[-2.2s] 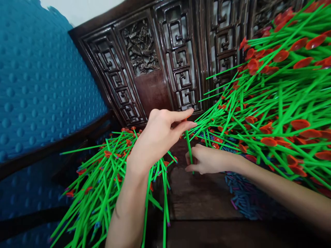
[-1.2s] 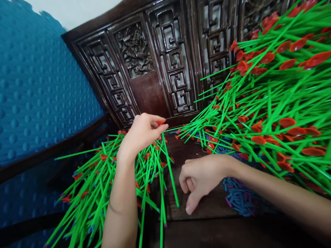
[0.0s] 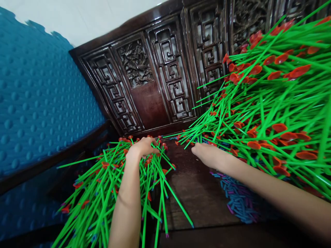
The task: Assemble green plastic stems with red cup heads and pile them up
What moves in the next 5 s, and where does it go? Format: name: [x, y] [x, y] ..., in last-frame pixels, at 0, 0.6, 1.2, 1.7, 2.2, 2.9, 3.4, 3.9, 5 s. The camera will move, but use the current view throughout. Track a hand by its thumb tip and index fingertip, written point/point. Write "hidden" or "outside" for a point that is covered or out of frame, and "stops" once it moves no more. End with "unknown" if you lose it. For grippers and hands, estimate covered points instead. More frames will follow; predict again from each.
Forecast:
green stem with red cup head: hidden hidden hidden hidden hidden [172, 130] [153, 122] [153, 129] [154, 131]
left hand: [158, 152]/[156, 147] [163, 151]/[160, 146] [164, 149]/[162, 146] [166, 148]/[164, 147] [167, 147]/[164, 146] [175, 133]/[182, 135] [164, 118]/[168, 109] [174, 124]/[175, 120] [176, 127]/[176, 127]
right hand: [203, 153]/[197, 158] [185, 159]/[188, 155] [183, 158]/[190, 154] [184, 156]/[191, 152] [187, 155]/[189, 152] [172, 153]/[161, 146] unknown

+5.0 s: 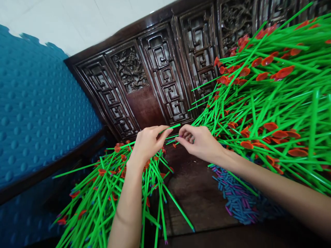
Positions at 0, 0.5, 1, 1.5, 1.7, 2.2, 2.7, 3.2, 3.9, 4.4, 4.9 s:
green stem with red cup head: [149, 136] [149, 136] [152, 134] [148, 108] [152, 117] [171, 147] [179, 153] [179, 152] [163, 168] [163, 188] [166, 196]
small purple plastic tip: hidden [182, 125] [181, 124] hidden hidden hidden hidden hidden hidden [180, 229] [180, 232]
left hand: [171, 131]/[171, 130] [171, 131]/[172, 130] [171, 131]/[173, 130] [163, 123]/[159, 113] [154, 117]/[151, 111] [168, 127]/[160, 109] [180, 138]/[180, 121] [182, 138]/[182, 122] [159, 146]/[159, 134] [156, 166]/[154, 156] [167, 153]/[162, 149]
right hand: [178, 139]/[179, 139] [178, 126]/[184, 124] [180, 124]/[180, 126] [175, 137]/[179, 134] [169, 152]/[170, 143] [186, 181]/[184, 181] [183, 177]/[184, 176] [184, 179]/[187, 177] [187, 169]/[191, 167] [214, 148]/[208, 153] [211, 115]/[199, 115]

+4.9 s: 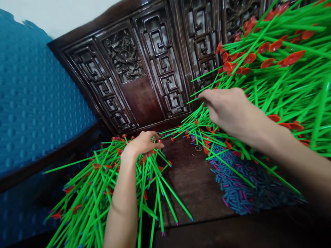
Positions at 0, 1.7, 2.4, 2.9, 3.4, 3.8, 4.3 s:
small blue plastic tip: hidden hidden hidden hidden [172, 124] [177, 119] [176, 120]
left hand: [165, 146]/[160, 142] [170, 120]/[167, 124] [172, 122]/[169, 128] [174, 124]/[170, 129] stops
right hand: [212, 105]/[199, 105] [193, 149]/[188, 144] [210, 173]/[197, 169] [192, 156]/[188, 158] [175, 127]/[170, 127] [179, 121]/[175, 121] [177, 122]/[174, 122]

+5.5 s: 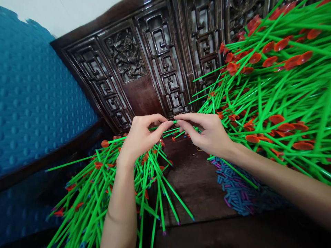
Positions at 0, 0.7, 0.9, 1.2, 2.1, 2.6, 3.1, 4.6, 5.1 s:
green stem with red cup head: [141, 133] [141, 133] [139, 133] [141, 133] [148, 141] [138, 112] [150, 104] [181, 140] [181, 141]
small blue plastic tip: [175, 121] [174, 126] [174, 124] [175, 125] [178, 146] [174, 156] [171, 163] [186, 170] [186, 170]
left hand: [174, 123]/[171, 129] [172, 126]/[170, 132] [173, 125]/[169, 130] [173, 126]/[170, 131] [175, 145]/[174, 151] [168, 123]/[163, 121] [158, 102]/[130, 88] [185, 131]/[180, 120] [186, 132]/[181, 119]
right hand: [180, 122]/[171, 121] [178, 128]/[167, 129] [179, 124]/[168, 124] [178, 127]/[167, 126] [180, 155]/[175, 147] [171, 139]/[168, 135] [167, 160]/[170, 159] [180, 168]/[184, 167] [181, 168]/[186, 167]

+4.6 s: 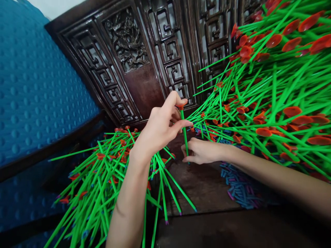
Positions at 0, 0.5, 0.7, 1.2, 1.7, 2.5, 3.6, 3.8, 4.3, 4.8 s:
green stem with red cup head: [185, 133] [185, 134] [185, 133] [186, 131] [185, 131] [181, 126] [192, 126] [186, 123] [181, 125] [121, 129]
left hand: [191, 123]/[185, 110] [192, 123]/[186, 109] [191, 125]/[187, 109] [188, 128]/[189, 106] [187, 128]/[190, 103] [179, 122]/[185, 90] [182, 123]/[193, 109] [178, 120]/[187, 103] [179, 125]/[180, 96] [126, 124]/[130, 115]
right hand: [183, 161]/[187, 160] [183, 161]/[189, 160] [183, 161]/[189, 160] [184, 160]/[189, 162] [184, 160]/[190, 161] [166, 152]/[184, 158] [172, 151]/[183, 155] [172, 151]/[184, 157] [166, 148]/[180, 155] [196, 139]/[200, 142]

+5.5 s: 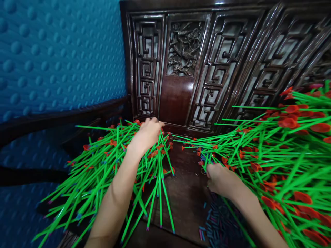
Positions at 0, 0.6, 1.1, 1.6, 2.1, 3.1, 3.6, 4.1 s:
green stem with red cup head: hidden [232, 193] [234, 180] [177, 146] [168, 144] [164, 143] [167, 146] [175, 148]
small blue plastic tip: hidden hidden hidden hidden hidden hidden [231, 155] [239, 159]
left hand: [158, 132]/[165, 127] [247, 222]/[272, 234] [249, 195]/[262, 196] [206, 156]/[218, 148] [202, 151]/[207, 145] [199, 152]/[200, 147] [205, 156]/[205, 149] [212, 161]/[212, 153]

